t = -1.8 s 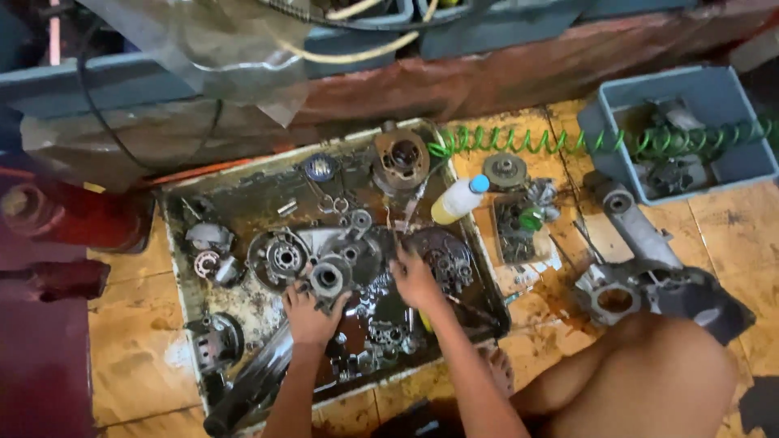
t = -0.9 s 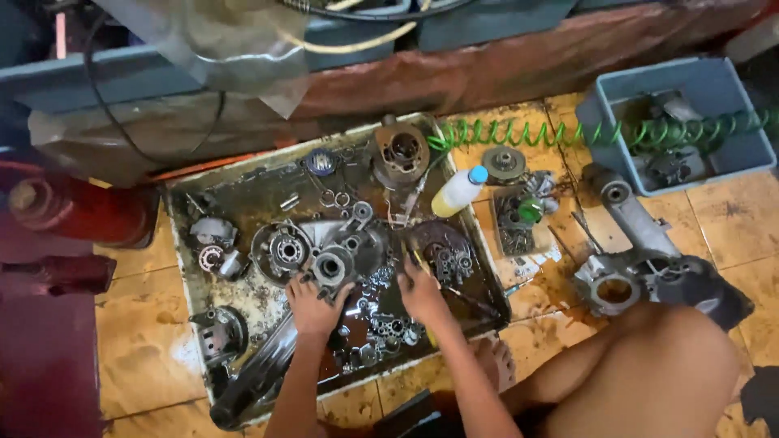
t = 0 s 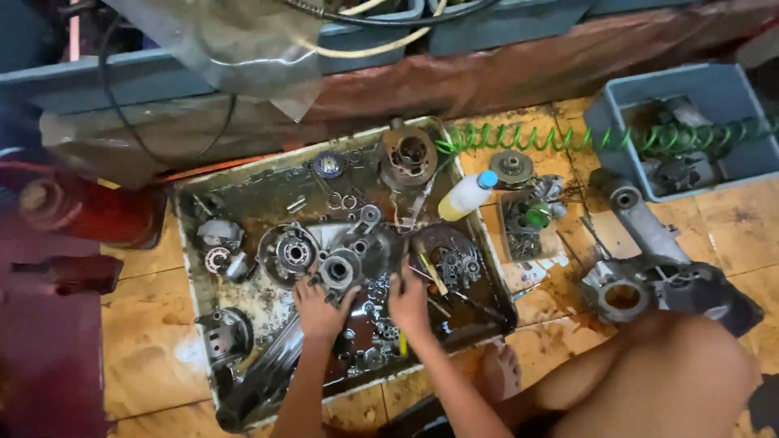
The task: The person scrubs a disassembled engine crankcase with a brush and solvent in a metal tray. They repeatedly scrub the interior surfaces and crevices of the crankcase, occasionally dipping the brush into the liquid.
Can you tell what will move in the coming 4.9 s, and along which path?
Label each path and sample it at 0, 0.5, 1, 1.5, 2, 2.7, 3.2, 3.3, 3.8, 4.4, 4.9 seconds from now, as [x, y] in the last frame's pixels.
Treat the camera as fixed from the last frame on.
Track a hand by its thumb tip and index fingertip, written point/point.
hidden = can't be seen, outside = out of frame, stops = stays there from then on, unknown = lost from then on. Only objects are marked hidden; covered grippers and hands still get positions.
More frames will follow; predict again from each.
grey metal crankcase half with long arm and bearing: [319, 268] [315, 264] [313, 264] [314, 263] [335, 278] [371, 298] [361, 292] stops
yellow-handled wire brush: [404, 296] [400, 277] [400, 292] [410, 267] [440, 295] [466, 321] [442, 328] [454, 317] [439, 332] [490, 328] [479, 322]
left hand: [358, 295]/[317, 279] [354, 288]/[313, 279] [354, 287]/[309, 282] [353, 291]/[311, 277] [370, 308]/[337, 285] [430, 332]/[400, 292] [395, 308]/[371, 288] stops
right hand: [385, 278]/[391, 269] [391, 276]/[401, 249] [388, 292]/[404, 265] [398, 252]/[401, 235] [416, 288]/[423, 270] [446, 324]/[443, 304] [442, 346]/[433, 302] [441, 330]/[439, 293] [432, 338]/[432, 306] [474, 338]/[485, 300] [478, 323]/[473, 323]

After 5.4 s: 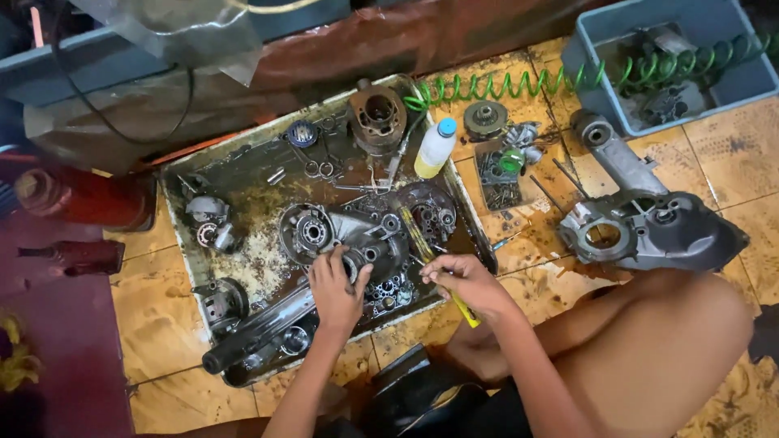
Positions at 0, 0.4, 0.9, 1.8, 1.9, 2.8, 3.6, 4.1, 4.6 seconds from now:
yellow-handled wire brush: [437, 266] [441, 263] [444, 257] [439, 254] stops
right hand: [435, 277]/[424, 278] [431, 274]/[425, 274] [425, 264]/[418, 262] [419, 265]/[414, 264] [419, 266]/[414, 265] [419, 265]/[413, 264] [422, 269]/[410, 262] [416, 271]/[412, 272] [432, 255]/[432, 284]

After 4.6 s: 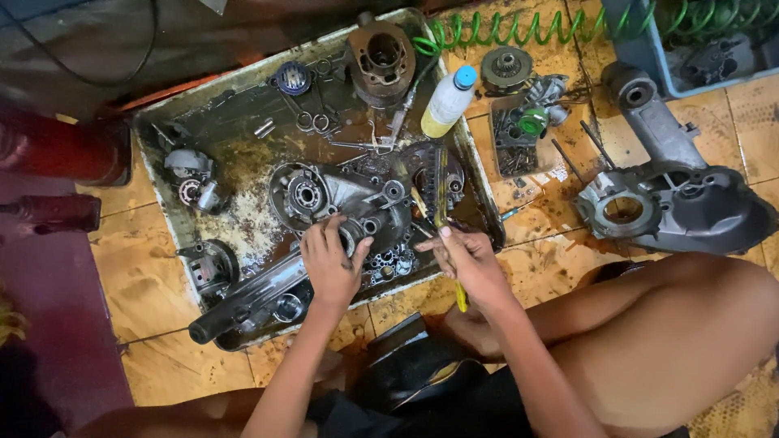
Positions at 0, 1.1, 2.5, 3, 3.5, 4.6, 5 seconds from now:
yellow-handled wire brush: [446, 227] [440, 234] [439, 231] [439, 232] [431, 223] [403, 196] [401, 191]
right hand: [439, 231]/[438, 264] [424, 252]/[418, 250] [423, 246]/[412, 247] [423, 257]/[412, 254] [438, 250]/[421, 238] [409, 214]/[392, 193] [413, 218]/[402, 214]

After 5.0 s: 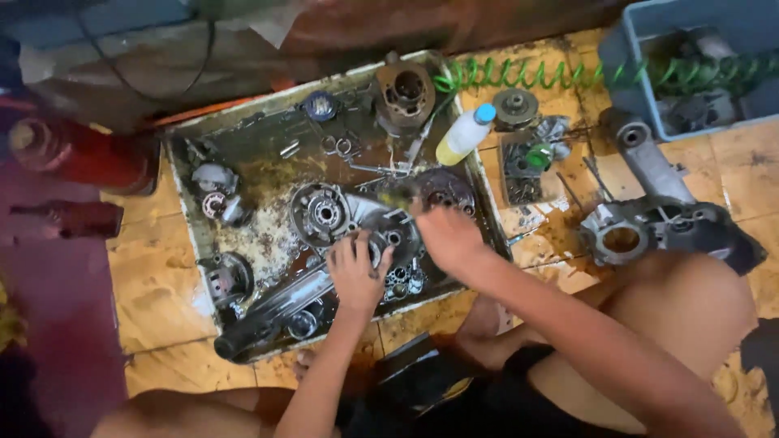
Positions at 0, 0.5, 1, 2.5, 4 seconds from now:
yellow-handled wire brush: [421, 211] [462, 211] [440, 208] [415, 216] [480, 209]
left hand: [391, 246]/[367, 233] [393, 252]/[368, 234] [396, 262]/[369, 240] [381, 254]/[358, 243] [383, 255]/[361, 239]
right hand: [432, 236]/[421, 232] [461, 233]/[454, 217] [459, 207]/[460, 217] [427, 220]/[419, 226] [481, 225]/[481, 234]

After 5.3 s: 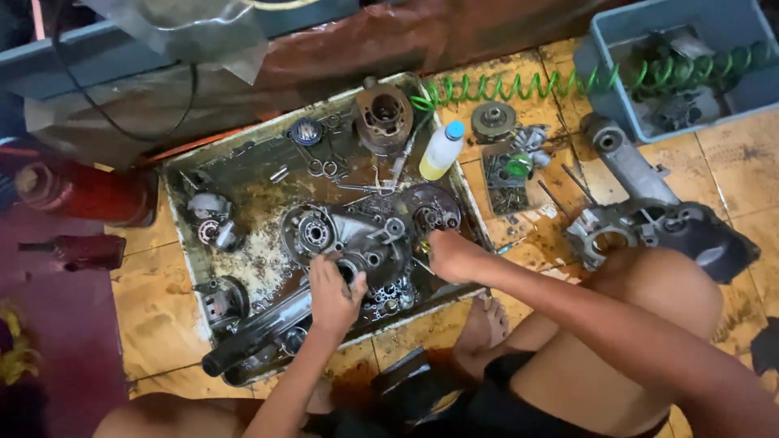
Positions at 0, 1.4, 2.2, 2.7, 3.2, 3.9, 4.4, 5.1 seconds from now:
yellow-handled wire brush: [435, 251] [425, 246] [427, 266] [420, 267] [420, 294] [412, 294] [415, 292] [434, 274]
right hand: [436, 259]/[440, 267] [413, 262]/[413, 249] [430, 285]/[423, 256] [426, 297]/[423, 264] [418, 297]/[415, 316] [428, 325]/[415, 283] [429, 324]/[417, 292] [451, 305]/[443, 299]

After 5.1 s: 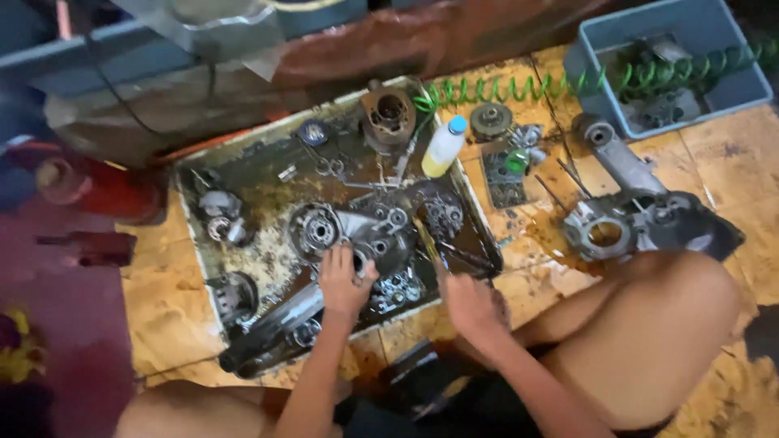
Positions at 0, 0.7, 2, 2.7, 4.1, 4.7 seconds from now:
yellow-handled wire brush: [439, 265] [436, 221] [407, 229] [396, 226] [392, 229] [426, 216]
right hand: [456, 295]/[448, 290] [442, 231]/[443, 216] [416, 247]/[424, 245] [402, 233]/[398, 229] [396, 244]/[411, 244] [432, 220]/[431, 217]

